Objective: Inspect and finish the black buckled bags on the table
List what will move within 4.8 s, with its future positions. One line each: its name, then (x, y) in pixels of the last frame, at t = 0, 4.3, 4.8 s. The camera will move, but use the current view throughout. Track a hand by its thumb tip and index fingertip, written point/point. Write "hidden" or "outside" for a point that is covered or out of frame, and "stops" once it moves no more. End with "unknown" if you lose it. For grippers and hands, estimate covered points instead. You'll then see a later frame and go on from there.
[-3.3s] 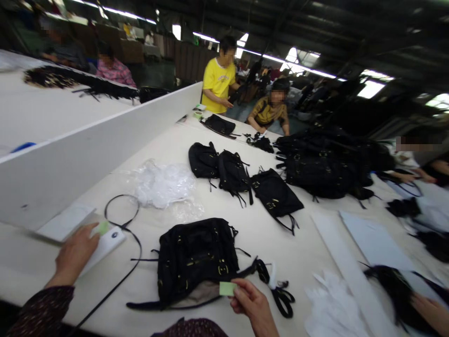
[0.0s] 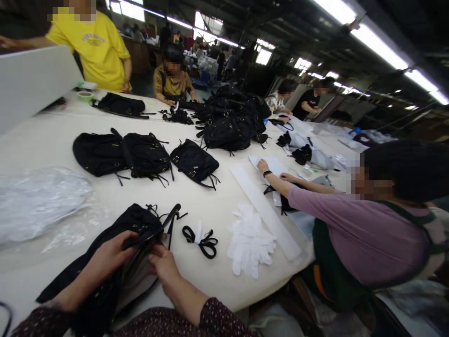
black buckled bag: (112, 267) (122, 236) (122, 236)

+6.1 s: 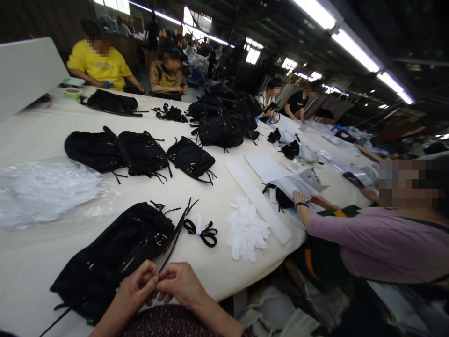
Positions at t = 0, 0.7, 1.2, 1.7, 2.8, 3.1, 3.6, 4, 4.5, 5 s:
black buckled bag: (114, 260) (125, 255) (132, 251) (124, 256) (118, 237) stops
left hand: (160, 273)/(156, 279) (172, 263)/(168, 267) (176, 257)/(170, 260) (159, 274)/(165, 264) (149, 240)/(154, 232) (159, 236)/(155, 230) (151, 239)/(154, 234) (150, 238)/(153, 235) (150, 235)/(152, 233) (149, 234)/(149, 235)
right hand: (153, 287)/(158, 283) (174, 274)/(169, 262) (176, 258)/(174, 259) unknown

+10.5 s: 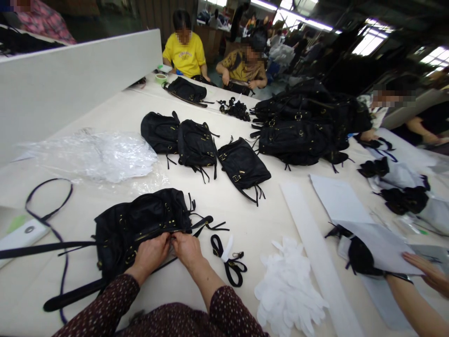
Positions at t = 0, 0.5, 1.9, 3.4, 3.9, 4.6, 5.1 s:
black buckled bag: (142, 230) (141, 230) (136, 236) (158, 239) (171, 233) (158, 236) (146, 252)
bundled black strap with white wrap: (227, 257) (227, 257) (227, 257) (227, 257) (228, 262) (232, 240) (163, 258)
left hand: (168, 240)/(168, 238) (166, 241)/(165, 243) (165, 250)/(165, 251) (218, 265)/(217, 264) (241, 268)/(234, 266) (239, 246)/(237, 239) (168, 263)/(175, 247)
right hand: (176, 241)/(173, 237) (177, 242)/(175, 241) (177, 254)/(171, 247) (175, 287)/(173, 289) unknown

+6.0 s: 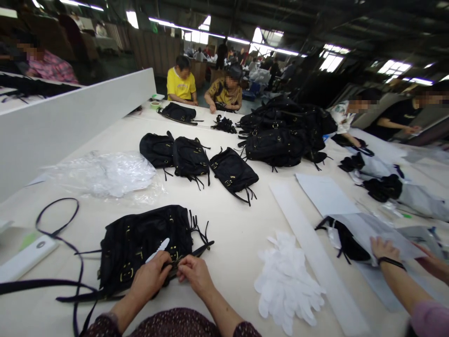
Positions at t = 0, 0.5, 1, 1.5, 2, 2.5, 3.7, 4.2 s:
black buckled bag: (146, 245) (146, 247) (148, 244) (144, 248) (146, 247) (147, 245) (151, 234) (155, 233)
bundled black strap with white wrap: (163, 260) (162, 270) (163, 266) (162, 270) (162, 270) (163, 268) (167, 259) hidden
left hand: (169, 265)/(171, 265) (168, 258)/(166, 254) (168, 261)/(167, 259) (171, 260)/(169, 262) (169, 261)/(170, 259) (171, 265)/(173, 262) (180, 265)/(178, 265) unknown

